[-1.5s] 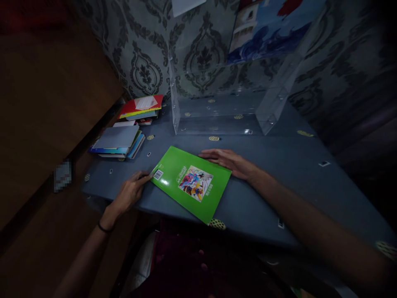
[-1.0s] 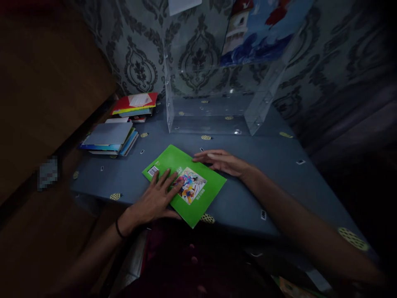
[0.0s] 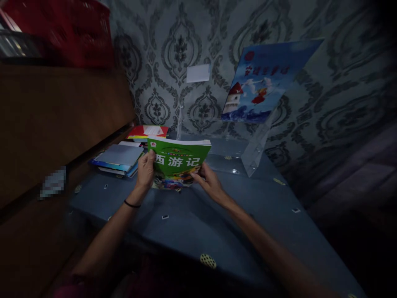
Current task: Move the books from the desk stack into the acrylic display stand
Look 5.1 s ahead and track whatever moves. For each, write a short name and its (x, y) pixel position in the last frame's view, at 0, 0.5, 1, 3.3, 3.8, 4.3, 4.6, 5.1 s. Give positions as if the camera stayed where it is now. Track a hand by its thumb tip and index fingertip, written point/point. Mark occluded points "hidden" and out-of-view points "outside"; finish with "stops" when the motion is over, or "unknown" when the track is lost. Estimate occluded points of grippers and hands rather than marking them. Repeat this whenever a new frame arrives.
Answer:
green illustrated storybook: (177, 163) (183, 168) (182, 166) (184, 174) (186, 174) (224, 125) (272, 68) (267, 87)
left hand: (153, 151)/(161, 155) (165, 164)/(169, 169) (169, 165)/(171, 169) unknown
right hand: (190, 174)/(190, 167) (192, 184)/(191, 178) (193, 183)/(191, 179) (207, 179)/(203, 181) (209, 180)/(206, 183) (253, 133)/(249, 136) (300, 85)/(293, 78) (290, 100)/(282, 94)

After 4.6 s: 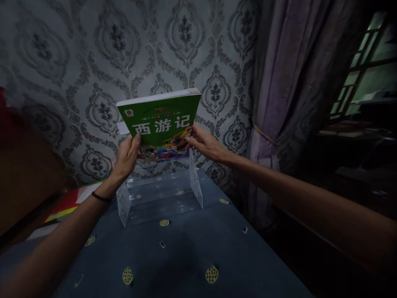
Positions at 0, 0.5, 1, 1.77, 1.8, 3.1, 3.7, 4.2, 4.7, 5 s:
green illustrated storybook: (161, 129) (170, 138) (169, 144) (172, 153) stops
left hand: (140, 133)/(147, 134) (152, 141)/(156, 140) (155, 144)/(159, 149) (156, 154)/(154, 156) (157, 154)/(154, 156) (158, 160)/(155, 160) (159, 160)/(155, 160) (159, 161)/(153, 156) (159, 161)/(153, 150) (159, 161)/(153, 151)
right hand: (184, 138)/(180, 133) (188, 145)/(183, 140) (185, 149)/(185, 147) (188, 154)/(188, 150) (188, 154)/(188, 150) (188, 153)/(189, 145) (187, 151)/(188, 146) (183, 141)/(184, 138) stops

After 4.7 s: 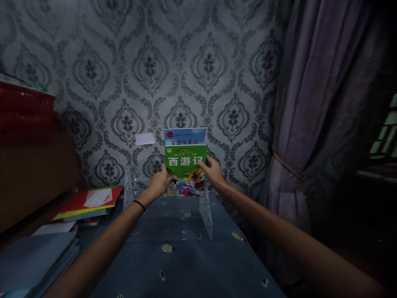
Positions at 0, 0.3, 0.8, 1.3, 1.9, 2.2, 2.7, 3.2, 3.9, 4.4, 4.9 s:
thin gray notebook: (34, 257) (34, 257) (34, 257) (34, 257) (34, 257) (34, 257) (34, 257) (34, 257) (23, 256) stops
left hand: (170, 177)/(165, 164) (170, 177)/(166, 166) (170, 177)/(165, 166) (170, 176)/(165, 166) (171, 175)/(163, 165) (172, 176)/(164, 167) (166, 183)/(160, 169) (110, 258)/(110, 237) (29, 276)/(16, 262) (17, 286)/(23, 270) (14, 288)/(27, 276)
right hand: (198, 161)/(197, 158) (198, 161)/(197, 158) (197, 161)/(197, 158) (199, 162)/(197, 159) (201, 164)/(198, 159) (201, 165)/(198, 161) (202, 168)/(199, 164) (195, 219)/(194, 211) outside outside outside

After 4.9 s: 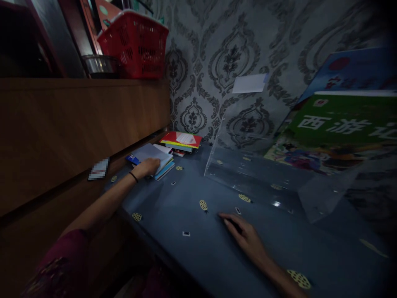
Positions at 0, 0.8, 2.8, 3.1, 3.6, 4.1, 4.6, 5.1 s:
thin gray notebook: (152, 156) (200, 219) (229, 228) (226, 225) (226, 226) (224, 229) stops
left hand: (155, 168)/(157, 166) (196, 246)/(199, 212) (205, 206)/(204, 209) (208, 207)/(211, 201) (210, 204)/(214, 198) (210, 203)/(213, 200) (220, 203)/(227, 200) (228, 207)/(244, 217)
right hand: (223, 218)/(217, 218) (226, 220)/(217, 215) (244, 219)/(254, 240) (240, 217)/(250, 233) (218, 208)/(214, 197) (224, 208)/(223, 196) (253, 211)/(245, 200) (254, 212)/(247, 197)

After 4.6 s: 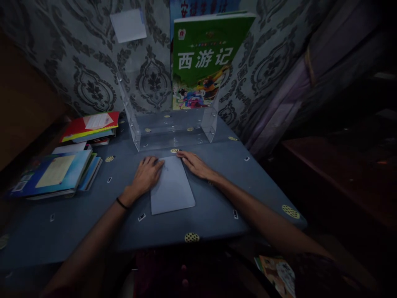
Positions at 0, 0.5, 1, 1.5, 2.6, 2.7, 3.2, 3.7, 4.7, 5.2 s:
thin gray notebook: (170, 184) (170, 185) (170, 182) (170, 182) (170, 183) (170, 182) (171, 182) (170, 183) (170, 182) (173, 150)
left hand: (159, 168)/(164, 161) (166, 167)/(179, 166) (173, 199)/(192, 202) (150, 168)/(153, 160) (156, 219)/(168, 210) (163, 218)/(174, 210) (191, 218)/(197, 207) (163, 189)/(164, 176) (154, 175)/(150, 163) (154, 155)/(157, 148)
right hand: (181, 158)/(175, 153) (183, 158)/(175, 150) (183, 158)/(175, 150) (181, 161)/(174, 155) (181, 162)/(174, 156) (181, 162)/(174, 156) (181, 162)/(175, 155) (176, 169)/(168, 162) (174, 174)/(174, 162) (188, 152)/(183, 152)

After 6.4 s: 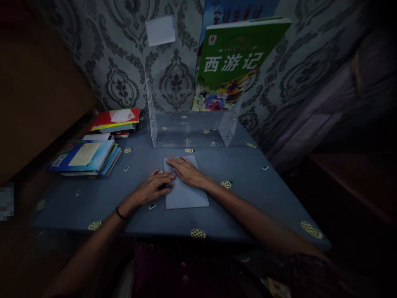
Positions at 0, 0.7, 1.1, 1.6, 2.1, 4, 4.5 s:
thin gray notebook: (185, 182) (184, 182) (185, 182) (185, 182) (184, 181) (184, 146) (184, 144)
left hand: (171, 190)/(173, 188) (180, 175)/(183, 165) (189, 183)/(201, 182) (184, 201)/(201, 202) (170, 190)/(176, 179) (170, 145)/(172, 146) (165, 135)/(173, 134)
right hand: (174, 169)/(165, 163) (193, 160)/(185, 154) (192, 158)/(185, 153) (191, 164)/(184, 158) (168, 215)/(159, 208) (203, 154)/(199, 144) (200, 144)/(193, 144)

